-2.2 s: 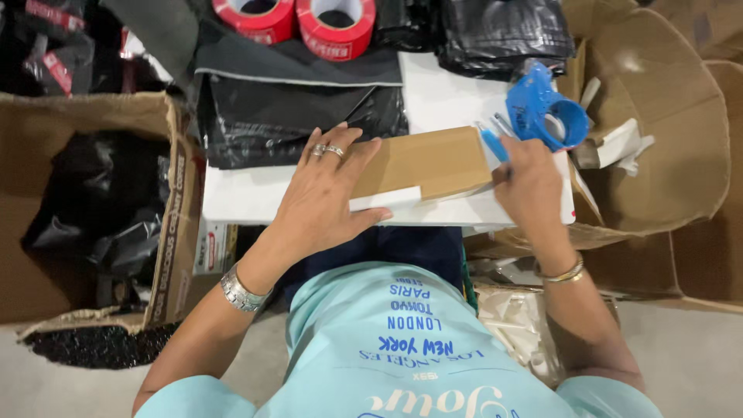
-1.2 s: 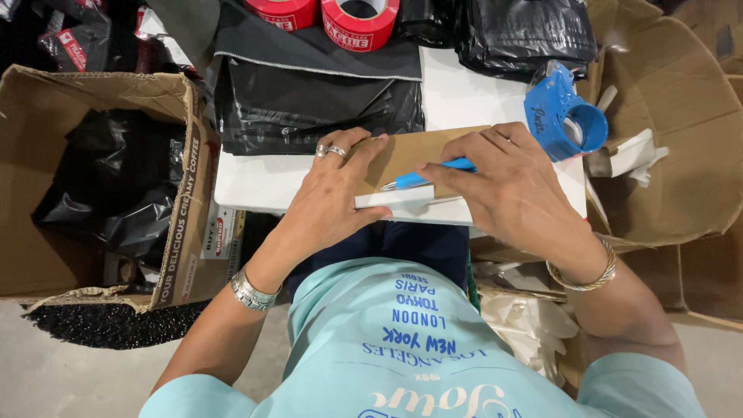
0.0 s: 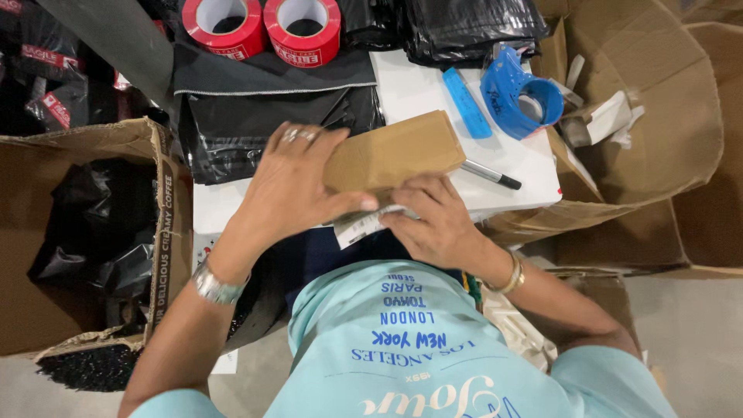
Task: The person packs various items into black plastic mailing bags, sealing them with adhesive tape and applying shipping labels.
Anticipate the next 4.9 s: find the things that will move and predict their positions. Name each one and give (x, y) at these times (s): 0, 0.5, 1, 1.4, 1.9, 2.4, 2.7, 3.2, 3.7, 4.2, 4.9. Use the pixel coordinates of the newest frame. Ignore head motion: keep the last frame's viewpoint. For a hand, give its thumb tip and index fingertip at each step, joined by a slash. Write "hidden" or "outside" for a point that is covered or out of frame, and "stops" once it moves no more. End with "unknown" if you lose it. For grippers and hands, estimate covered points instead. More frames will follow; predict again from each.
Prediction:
small brown cardboard box: (392, 157) (341, 102) (365, 124) (362, 127) (373, 135) stops
white paper shipping label: (362, 226) (456, 199) (471, 167) stops
black plastic mailing bag: (474, 26) (474, 26) (474, 26) (474, 26) (452, 21) (468, 25) (470, 18) (455, 13) (467, 6) (467, 199) (420, 261)
left hand: (375, 213)/(343, 131) (324, 139)/(320, 79) (362, 195)/(319, 112) (365, 200)/(316, 123) (368, 223)/(299, 140) (346, 226)/(299, 154) (339, 223)/(299, 155) (333, 217)/(302, 160) (331, 213)/(311, 167) (438, 314)/(445, 264) (354, 240)/(362, 224)
right hand: (393, 223)/(384, 214) (537, 240)/(523, 221) (490, 183)/(521, 150) (473, 180)/(502, 145) (473, 39)/(463, 15) outside/(503, 1) outside outside outside (461, 333)/(448, 311) (525, 233)/(512, 226)

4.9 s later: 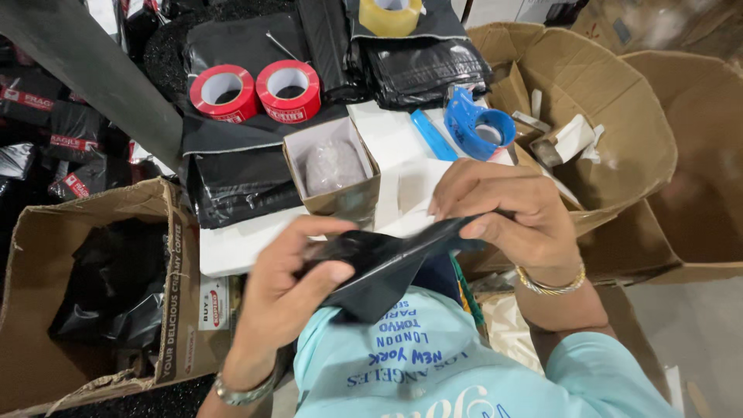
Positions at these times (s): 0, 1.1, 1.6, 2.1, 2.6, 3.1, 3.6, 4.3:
black plastic mailing bag: (383, 265) (363, 239) (352, 201) (373, 197) (387, 195) (418, 170) (351, 246) (367, 236)
left hand: (335, 261)/(340, 247) (295, 213)/(285, 206) (287, 142)/(289, 145) (286, 154)/(300, 135) (302, 183)/(303, 165) (311, 202)/(308, 181) (326, 200)/(315, 186) (248, 225)/(241, 189)
right hand: (463, 230)/(456, 227) (415, 178)/(418, 168) (369, 123)/(376, 129) (382, 145)/(383, 142) (410, 150)/(395, 130) (407, 184)/(405, 156) (384, 182)/(368, 163) (450, 114)/(441, 98)

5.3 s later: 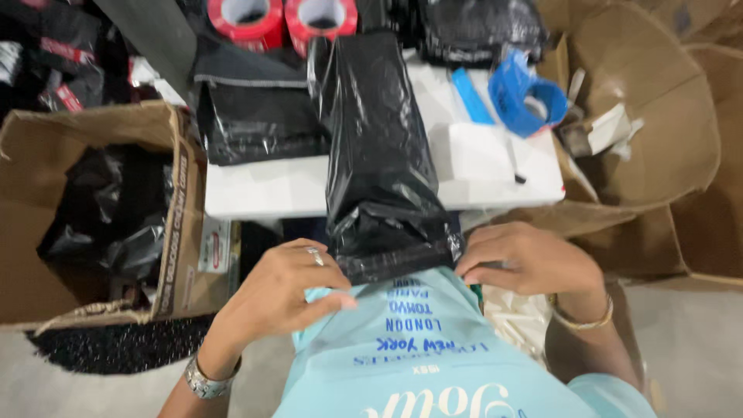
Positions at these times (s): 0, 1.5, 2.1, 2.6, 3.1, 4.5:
black plastic mailing bag: (377, 157) (377, 170) (384, 169) (377, 137) (383, 135) (387, 133)
blue tape dispenser with red tape: (526, 96) (526, 96) (526, 96) (526, 96) (526, 96) (550, 40)
thin adhesive liner strip: (397, 262) (513, 254) hidden hidden hidden hidden
left hand: (351, 294)/(345, 279) (324, 267)/(316, 231) (335, 238)/(375, 216) (334, 214)/(337, 206) (346, 180)/(336, 163) (382, 204)/(371, 174)
right hand: (471, 266)/(464, 259) (565, 263)/(569, 257) (469, 228)/(442, 207) (451, 220)/(436, 205) (443, 169)/(454, 161) (555, 42)/(550, 23)

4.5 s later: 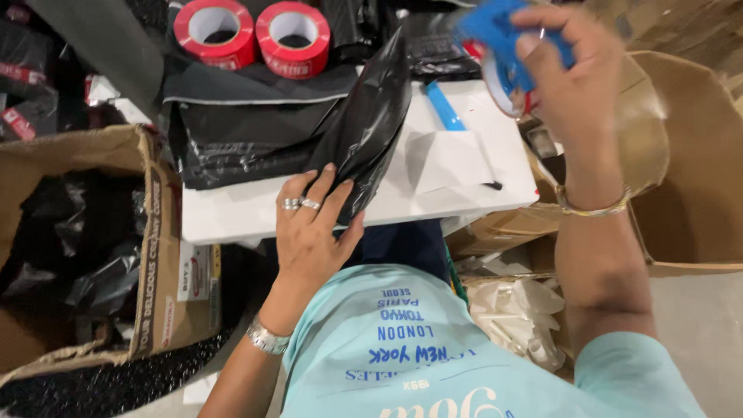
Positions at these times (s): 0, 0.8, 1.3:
black plastic mailing bag: (362, 139) (322, 187) (323, 138)
blue tape dispenser with red tape: (513, 49) (341, 147) (460, 207)
left hand: (360, 210)/(347, 181) (355, 209)/(271, 160) (288, 174)/(251, 142)
right hand: (518, 51)/(512, 33) (345, 129)/(331, 125) (490, 218)/(477, 204)

